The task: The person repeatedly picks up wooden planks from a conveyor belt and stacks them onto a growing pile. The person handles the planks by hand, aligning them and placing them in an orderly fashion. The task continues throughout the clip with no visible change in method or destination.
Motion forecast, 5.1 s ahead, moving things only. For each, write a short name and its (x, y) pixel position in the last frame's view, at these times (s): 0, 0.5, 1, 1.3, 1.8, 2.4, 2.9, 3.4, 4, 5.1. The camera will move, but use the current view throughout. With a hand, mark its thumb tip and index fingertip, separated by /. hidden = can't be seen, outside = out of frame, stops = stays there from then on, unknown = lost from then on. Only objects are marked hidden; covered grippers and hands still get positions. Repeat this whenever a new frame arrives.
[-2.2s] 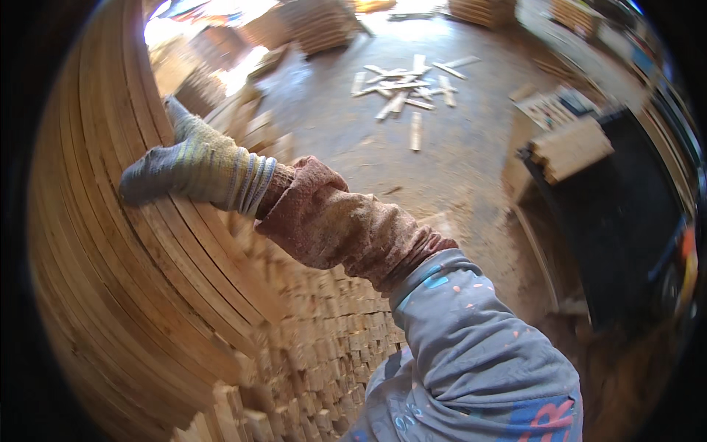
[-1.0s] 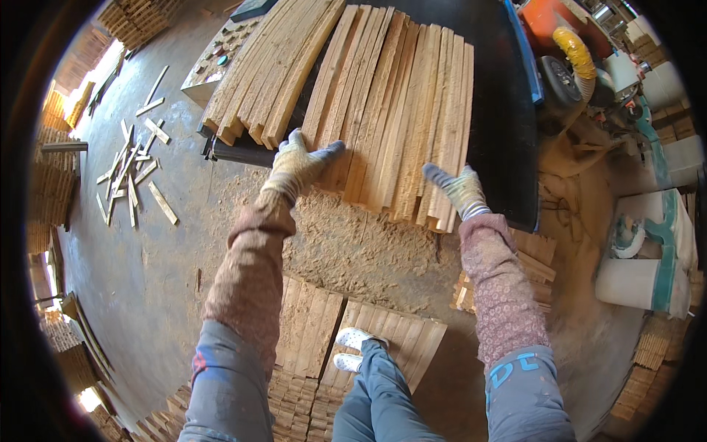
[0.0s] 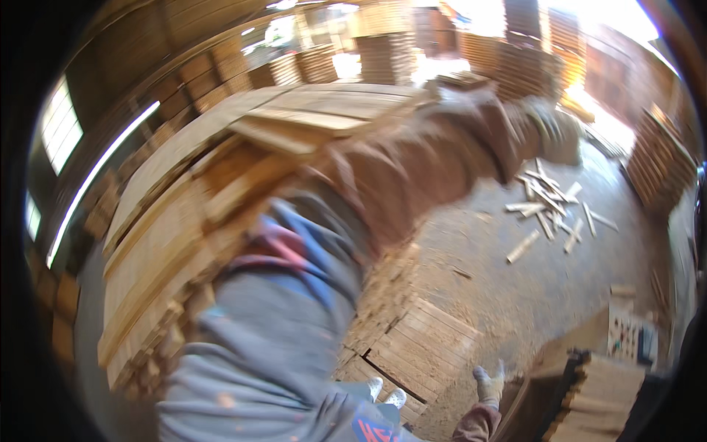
bundle of wooden planks: (331, 113) (297, 113) (303, 133) (337, 127) (330, 128) (314, 134) (275, 151) (316, 123) (274, 126) (310, 123)
left hand: (572, 173)/(567, 157) (197, 173)/(198, 176) (253, 135)/(238, 135) (280, 107)/(272, 112) (279, 108)/(264, 125) (286, 118)/(243, 112) (268, 109)/(229, 106) (184, 253)/(178, 209) (145, 225)/(142, 196) (173, 142)/(171, 153)
right hand: (483, 370)/(507, 362) (321, 173)/(300, 129) (309, 86)/(324, 74) (376, 85)/(384, 89) (358, 79)/(356, 89) (344, 70)/(337, 78) (307, 82)/(296, 87) (290, 117)/(300, 98) (266, 170)/(264, 128) (286, 137)/(292, 104)

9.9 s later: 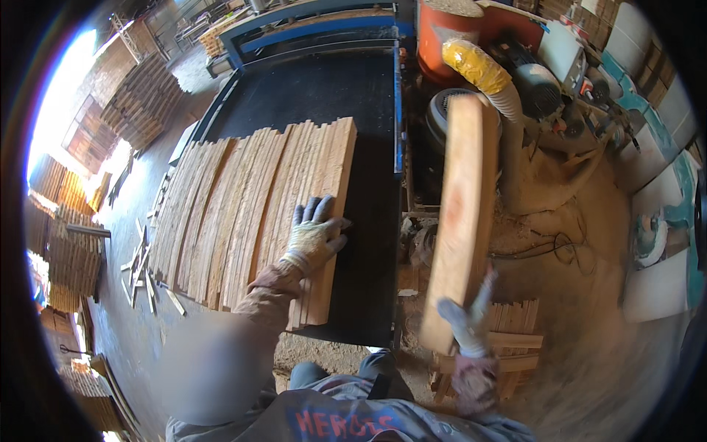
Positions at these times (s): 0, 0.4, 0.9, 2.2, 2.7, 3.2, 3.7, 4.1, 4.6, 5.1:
small bundle of wooden planks: (464, 221) (361, 209) (338, 78) (338, 78) (338, 78) hidden hidden hidden hidden hidden
left hand: (343, 239)/(346, 223) (345, 227)/(336, 195) (298, 208)/(303, 181) (156, 233)/(159, 230) (186, 302)/(184, 290) (255, 428)/(250, 424) (265, 433)/(269, 431) outside unknown
right hand: (442, 303)/(489, 263) (328, 288)/(377, 236) (405, 260)/(416, 271) (430, 339)/(448, 337) (409, 231)/(420, 215) (194, 314)/(183, 302) (165, 366)/(160, 364) unknown

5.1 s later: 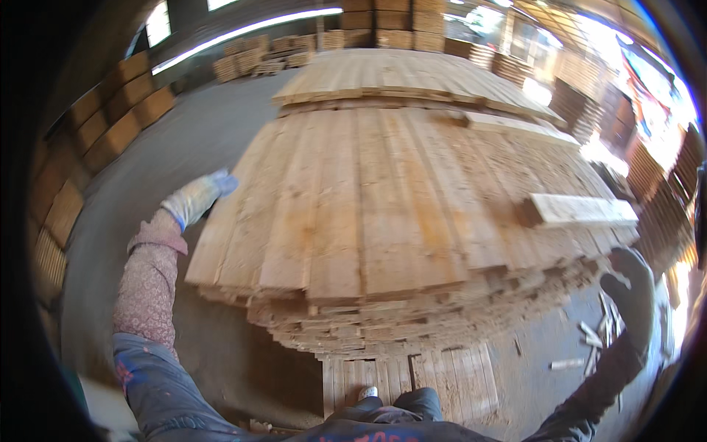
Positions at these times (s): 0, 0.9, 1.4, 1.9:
few long wooden planks: (237, 199) (267, 185) (297, 171) (310, 180)
wooden spacer planks: (519, 129) (535, 115) (519, 125) (525, 130)
left hand: (229, 181)/(232, 182) (268, 171)/(241, 171) (311, 144)/(268, 162) (344, 172)/(296, 137)
right hand: (608, 284)/(618, 254) (534, 137)/(521, 108) (498, 121)/(497, 113) (525, 154)/(514, 123)

